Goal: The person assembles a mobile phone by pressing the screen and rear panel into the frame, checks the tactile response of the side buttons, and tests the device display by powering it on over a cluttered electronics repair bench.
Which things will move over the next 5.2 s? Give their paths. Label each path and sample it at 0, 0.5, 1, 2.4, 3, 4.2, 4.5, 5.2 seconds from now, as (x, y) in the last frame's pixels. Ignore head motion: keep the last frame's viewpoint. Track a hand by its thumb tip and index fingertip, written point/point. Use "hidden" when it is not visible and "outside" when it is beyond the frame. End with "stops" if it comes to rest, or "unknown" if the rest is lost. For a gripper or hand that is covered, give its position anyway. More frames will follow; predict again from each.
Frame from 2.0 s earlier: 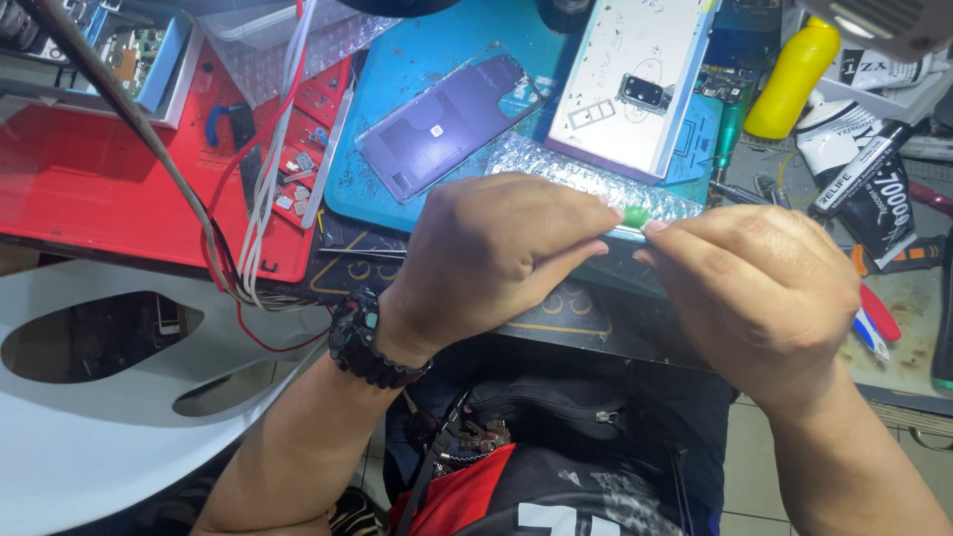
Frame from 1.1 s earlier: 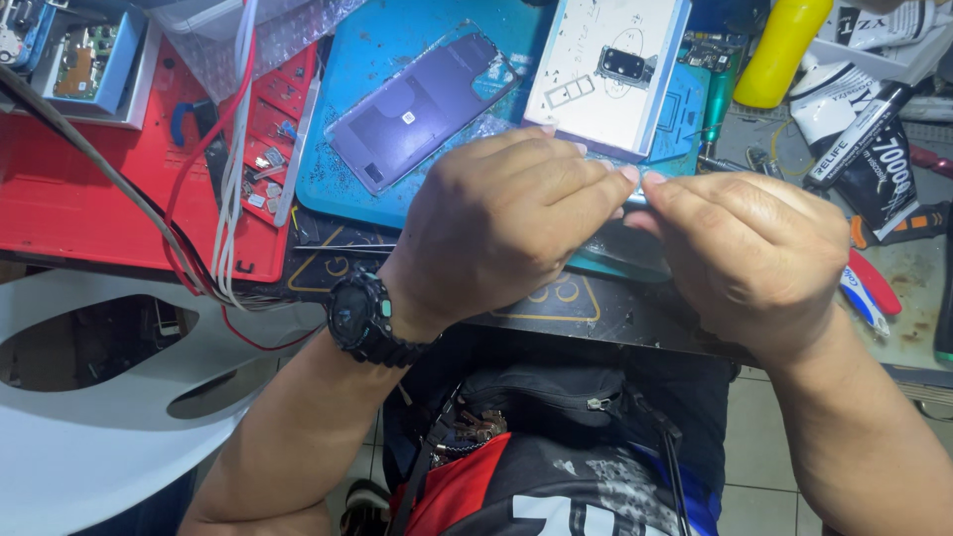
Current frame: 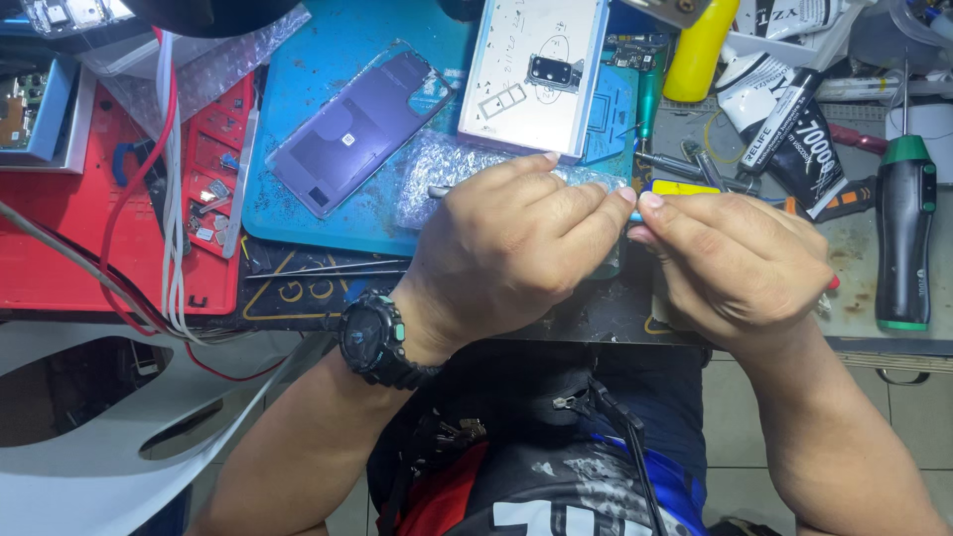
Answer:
smartphone with open back: (573, 210) (578, 215) (546, 220) (503, 210) (499, 203) (501, 200) (507, 218) (518, 190)
left hand: (610, 225)/(621, 195) (612, 234)/(625, 209) (508, 217)/(493, 187) (498, 221)/(478, 196) (496, 214)/(476, 189) (491, 208)/(474, 187) (495, 228)/(475, 199) (574, 302)/(424, 122)
right hand: (641, 222)/(650, 201) (672, 233)/(676, 204) (646, 227)/(664, 185) (560, 217)/(531, 210) (553, 206)/(530, 207) (552, 207)/(529, 203) (554, 220)/(539, 190) (616, 220)/(579, 254)

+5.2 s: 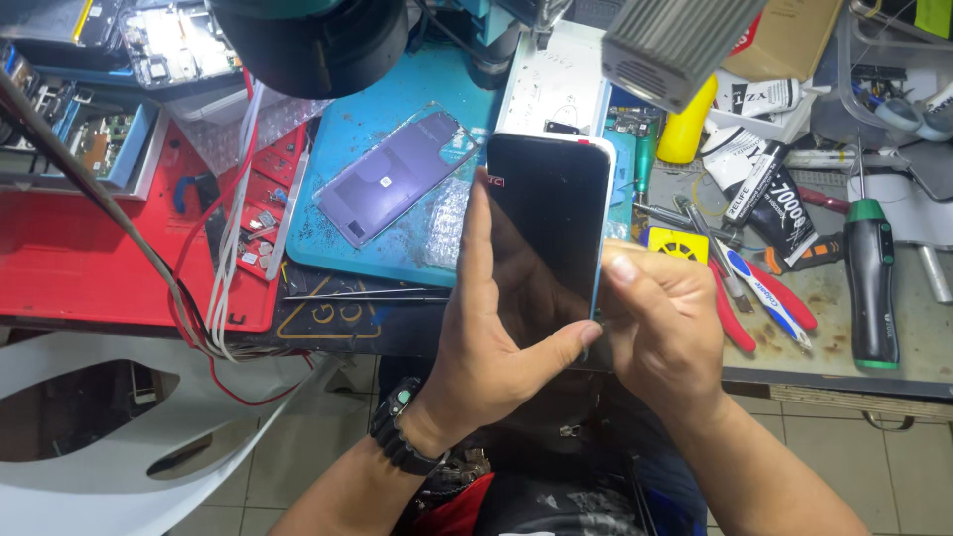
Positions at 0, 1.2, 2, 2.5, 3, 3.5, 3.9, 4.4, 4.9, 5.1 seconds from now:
smartphone with open back: (543, 238) (558, 258) (565, 264) (565, 268) (565, 271) (567, 272) (597, 275) (616, 228) (592, 221) (604, 235)
left hand: (591, 329)/(475, 184) (585, 342)/(489, 197) (589, 348)/(499, 194) (587, 345)/(498, 192) (588, 349)/(500, 198) (589, 348)/(500, 195) (584, 340)/(543, 207) (612, 252)/(623, 196) (593, 279)/(572, 177) (572, 255)/(573, 210)
right hand: (621, 264)/(591, 292) (614, 281)/(605, 317) (625, 286)/(591, 287) (619, 276)/(597, 305) (621, 286)/(592, 301) (627, 287)/(615, 331) (662, 277)/(685, 203) (631, 244)/(652, 203) (669, 240)/(688, 206) (697, 245)/(719, 210)

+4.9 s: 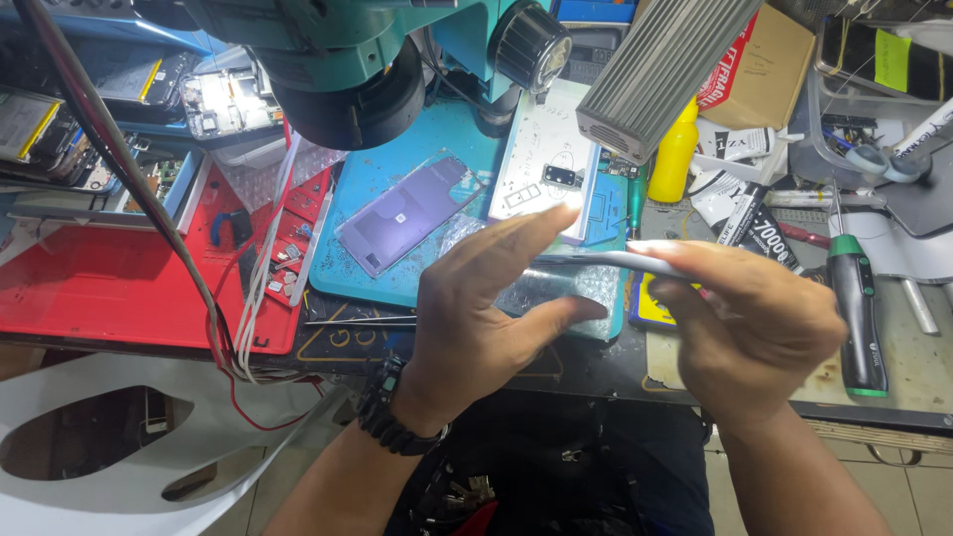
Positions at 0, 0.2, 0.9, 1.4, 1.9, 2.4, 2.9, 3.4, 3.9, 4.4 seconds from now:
smartphone with open back: (584, 261) (596, 272) (585, 289) (573, 288) (574, 282) (581, 277) (585, 278) (608, 276) stops
left hand: (586, 311)/(563, 225) (568, 290)/(567, 251) (569, 293)/(572, 266) (564, 294)/(552, 252) (554, 282)/(551, 265) (574, 283)/(573, 265) (576, 282)/(572, 268) (581, 289)/(568, 293) (612, 275)/(594, 274) (591, 274)/(589, 268)
right hand: (654, 276)/(668, 247) (678, 280)/(695, 251) (606, 303)/(610, 273) (605, 300)/(612, 275) (606, 293)/(613, 273) (597, 290)/(608, 263) (597, 288)/(608, 267) (608, 286)/(617, 262) (612, 285)/(618, 265) (603, 287)/(619, 267)

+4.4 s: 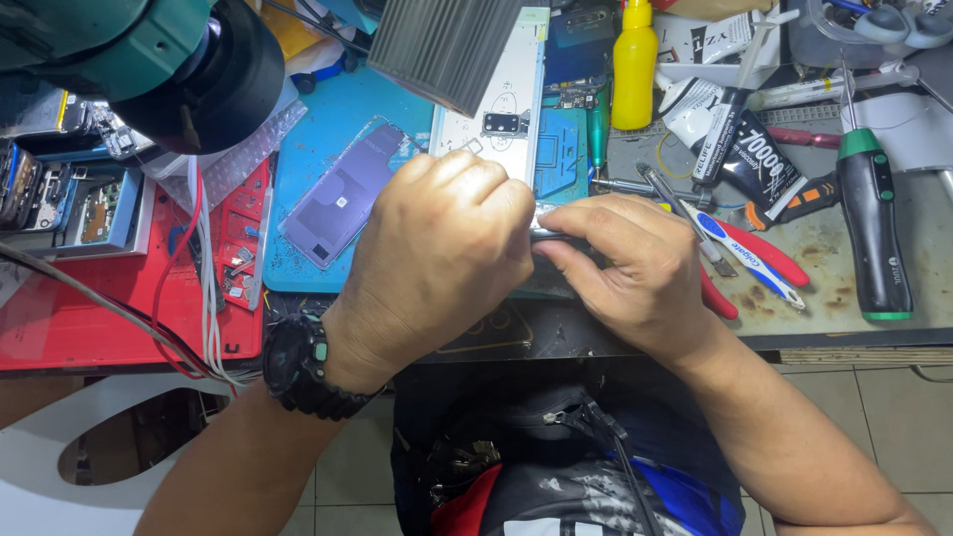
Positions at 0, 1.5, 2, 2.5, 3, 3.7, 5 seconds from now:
smartphone with open back: (542, 231) (512, 253) (512, 255) (496, 255) (494, 249) (465, 254) (508, 259)
left hand: (515, 235)/(506, 230) (499, 272)/(491, 250) (497, 266)/(501, 251) (484, 267)/(473, 238) (491, 263)/(481, 235) (438, 266)/(429, 239) (484, 269)/(475, 252)
right hand: (543, 245)/(554, 220) (532, 257)/(533, 240) (525, 255)/(519, 242) (518, 255)/(508, 239) (533, 248)/(504, 229) (505, 264)/(505, 244) (538, 262)/(544, 228)

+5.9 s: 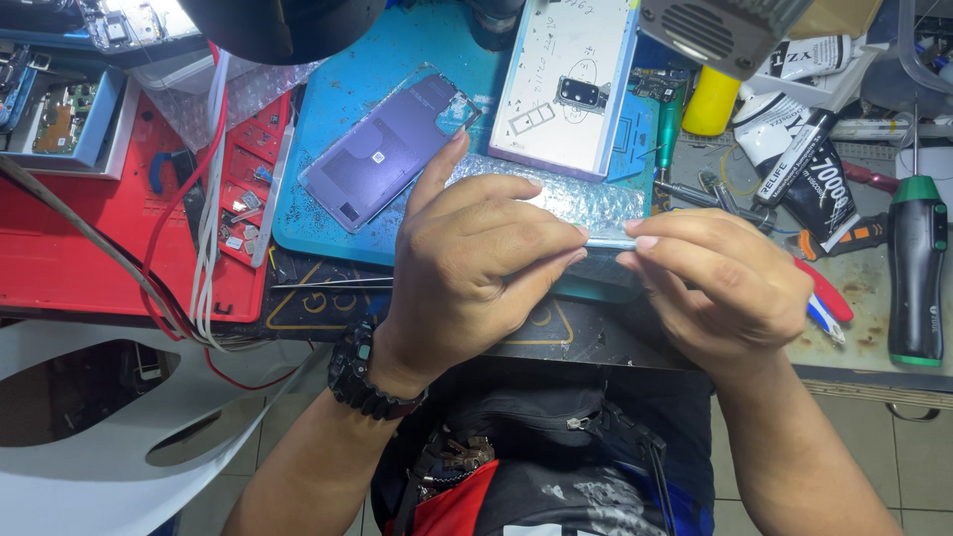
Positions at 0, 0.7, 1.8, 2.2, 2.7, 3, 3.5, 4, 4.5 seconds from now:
smartphone with open back: (603, 244) (603, 243) (565, 267) (574, 276) (626, 241) (626, 271) (595, 303) (586, 313) (581, 319)
left hand: (576, 254)/(575, 241) (575, 251)/(572, 241) (507, 293)/(507, 251) (534, 298)/(549, 277) (562, 406)/(590, 382) (543, 342)/(543, 316) (531, 321)/(526, 272) (535, 317)/(542, 298) (527, 319)/(541, 306)
right hand: (621, 247)/(647, 240) (627, 249)/(647, 244) (642, 270)/(644, 239) (624, 271)/(646, 264) (615, 328)/(624, 240) (609, 348)/(618, 252) (603, 367)/(596, 282) (596, 379)/(599, 295) (591, 386)/(591, 308)

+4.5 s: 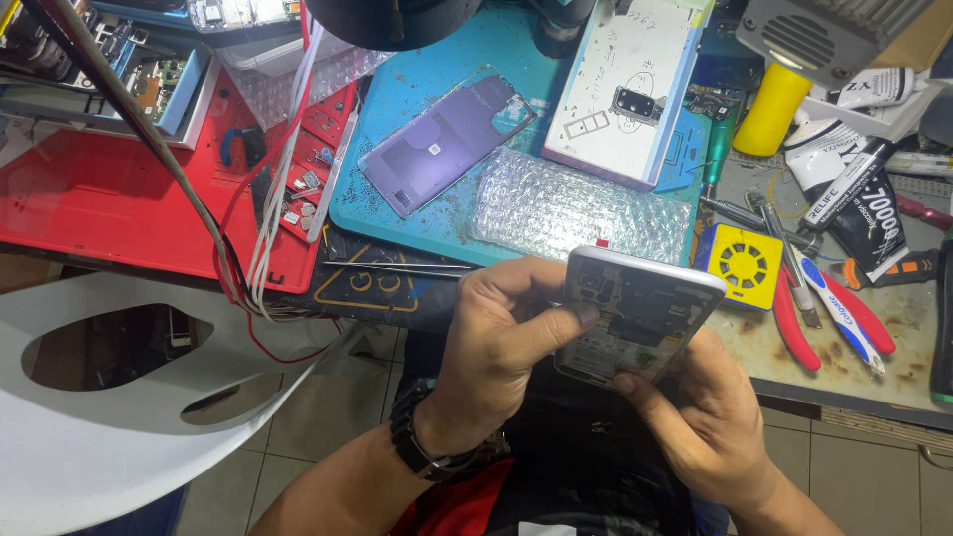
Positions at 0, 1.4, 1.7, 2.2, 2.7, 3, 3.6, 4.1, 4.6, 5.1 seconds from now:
smartphone with open back: (630, 322) (633, 320) (628, 322) (623, 325) (623, 327) (617, 330) (607, 336) (611, 333) (614, 334) (611, 312)
left hand: (582, 314)/(598, 303) (563, 305)/(600, 292) (578, 305)/(596, 293) (575, 304)/(591, 303) (576, 312)/(586, 313) (572, 315)/(585, 305) (568, 313)/(576, 308) (568, 319)/(577, 314) (588, 316)/(591, 300) (618, 319)/(593, 276)
right hand: (628, 390)/(637, 314) (644, 384)/(633, 295) (640, 385)/(632, 298) (628, 394)/(631, 301) (628, 397)/(640, 302) (621, 398)/(633, 304) (616, 405)/(623, 312) (615, 404)/(618, 318) (626, 401)/(632, 306) (620, 392)/(674, 271)

